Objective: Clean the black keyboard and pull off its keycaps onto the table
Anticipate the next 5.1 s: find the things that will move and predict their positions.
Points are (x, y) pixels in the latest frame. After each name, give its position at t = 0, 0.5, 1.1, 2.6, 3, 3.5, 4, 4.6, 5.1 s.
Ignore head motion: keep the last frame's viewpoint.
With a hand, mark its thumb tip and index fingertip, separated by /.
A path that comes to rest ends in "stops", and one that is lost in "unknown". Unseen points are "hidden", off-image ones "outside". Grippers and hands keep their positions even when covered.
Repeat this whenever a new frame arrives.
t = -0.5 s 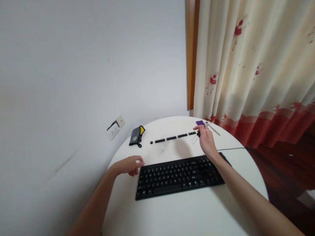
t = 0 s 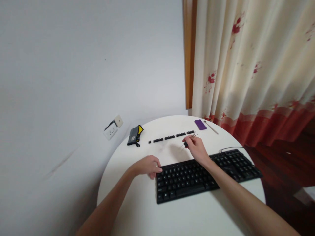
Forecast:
wire keycap puller with black handle: (187, 144) (166, 166) (164, 167) (179, 148) stops
black keycap: hidden hidden (164, 174) (171, 155) (172, 155) (168, 151) (147, 142) (150, 146) (150, 145)
left hand: (163, 171)/(160, 171) (163, 169)/(162, 172) (163, 170)/(163, 172) (174, 158)/(174, 154) (173, 158)/(175, 155) (169, 153)/(169, 151) (148, 144)/(147, 142) (151, 148)/(148, 146) (151, 147)/(149, 146)
right hand: (185, 136)/(183, 141) (163, 168)/(162, 171) (162, 170)/(162, 173) (174, 148)/(174, 153) (175, 148)/(175, 153) (176, 146)/(176, 153) (176, 148)/(175, 154) stops

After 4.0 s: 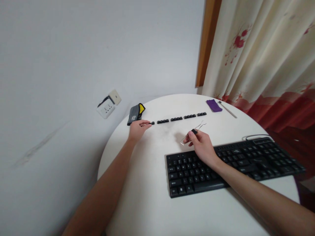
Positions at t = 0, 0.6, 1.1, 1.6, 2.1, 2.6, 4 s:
wire keycap puller with black handle: (194, 132) (194, 132) (193, 133) (193, 133) (190, 136) (179, 149) (196, 131)
left hand: (151, 125)/(150, 123) (154, 129)/(151, 127) (154, 128)/(151, 127) (154, 128)/(151, 127) (154, 125)/(151, 125) (174, 158)/(172, 156) (177, 145)/(179, 145)
right hand: (189, 131)/(186, 139) (189, 132)/(186, 140) (189, 133)/(186, 142) (188, 132)/(186, 142) (185, 136)/(184, 144) (175, 153)/(175, 156) (190, 130)/(187, 137)

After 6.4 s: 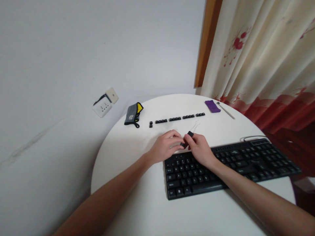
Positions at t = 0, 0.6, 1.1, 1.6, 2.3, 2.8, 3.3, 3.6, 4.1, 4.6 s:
black keycap: (184, 145) (157, 125) (156, 127) (155, 126) stops
left hand: (183, 148)/(186, 145) (159, 127)/(158, 125) (157, 129)/(157, 127) (157, 128)/(156, 124) (156, 127)/(153, 120) (155, 127)/(152, 120) (155, 127)/(152, 120) (151, 123)/(149, 119) (150, 128)/(146, 121) (154, 128)/(147, 121)

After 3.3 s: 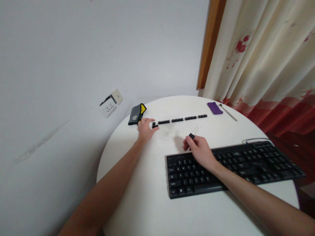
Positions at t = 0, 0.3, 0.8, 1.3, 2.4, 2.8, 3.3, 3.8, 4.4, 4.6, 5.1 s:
wire keycap puller with black handle: (191, 136) (191, 136) (191, 137) (191, 137) (191, 137) (185, 143) (180, 155) (182, 148) (193, 137) stops
black keycap: hidden hidden hidden hidden hidden hidden hidden (179, 162) (181, 143) (183, 142) (184, 145)
left hand: (158, 127)/(155, 121) (153, 124)/(152, 120) (153, 128)/(149, 122) (156, 128)/(150, 122) (156, 128)/(150, 122) (168, 132)/(169, 132) (175, 164)/(175, 160) (177, 169)/(176, 160) (184, 147)/(184, 142) (184, 146)/(186, 142) (184, 147)/(186, 146)
right hand: (186, 136)/(184, 145) (186, 136)/(184, 145) (186, 136)/(184, 146) (185, 136)/(184, 146) (185, 137)/(183, 146) (181, 146)/(181, 153) (177, 158)/(176, 164) (179, 148)/(178, 157) (188, 135)/(184, 143) stops

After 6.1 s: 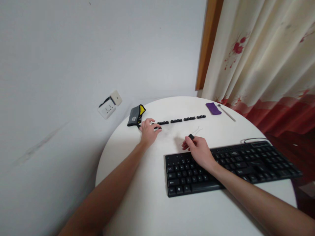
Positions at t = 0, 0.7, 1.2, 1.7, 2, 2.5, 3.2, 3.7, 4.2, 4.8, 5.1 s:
left hand: (160, 129)/(160, 127) (159, 129)/(156, 120) (159, 128)/(154, 119) (159, 128)/(153, 119) (155, 130)/(150, 120) (157, 129)/(150, 120) (153, 130)/(146, 121) (158, 129)/(147, 120) stops

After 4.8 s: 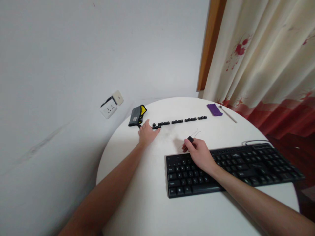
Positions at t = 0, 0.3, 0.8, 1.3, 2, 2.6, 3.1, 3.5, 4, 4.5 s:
wire keycap puller with black handle: (190, 140) (190, 140) (190, 140) (190, 140) (187, 143) (185, 148) (181, 153) (185, 144) (195, 136) (195, 136)
black keycap: hidden hidden hidden hidden hidden hidden hidden (181, 159) (184, 144) (183, 142)
left hand: (159, 129)/(149, 120) (159, 129)/(149, 120) (159, 129)/(149, 120) (159, 129)/(149, 120) (177, 145)/(179, 143) (175, 161)/(175, 158) (176, 161)/(174, 159) (176, 161)/(178, 157) (185, 149)/(185, 144) (185, 146)/(188, 142)
right hand: (185, 139)/(183, 149) (185, 139)/(183, 149) (185, 140)/(183, 149) (185, 140)/(183, 148) (183, 146)/(186, 153) (181, 151)/(183, 154) (178, 157)/(180, 162) (182, 145)/(182, 157) (191, 136)/(185, 140) (189, 136)/(184, 141)

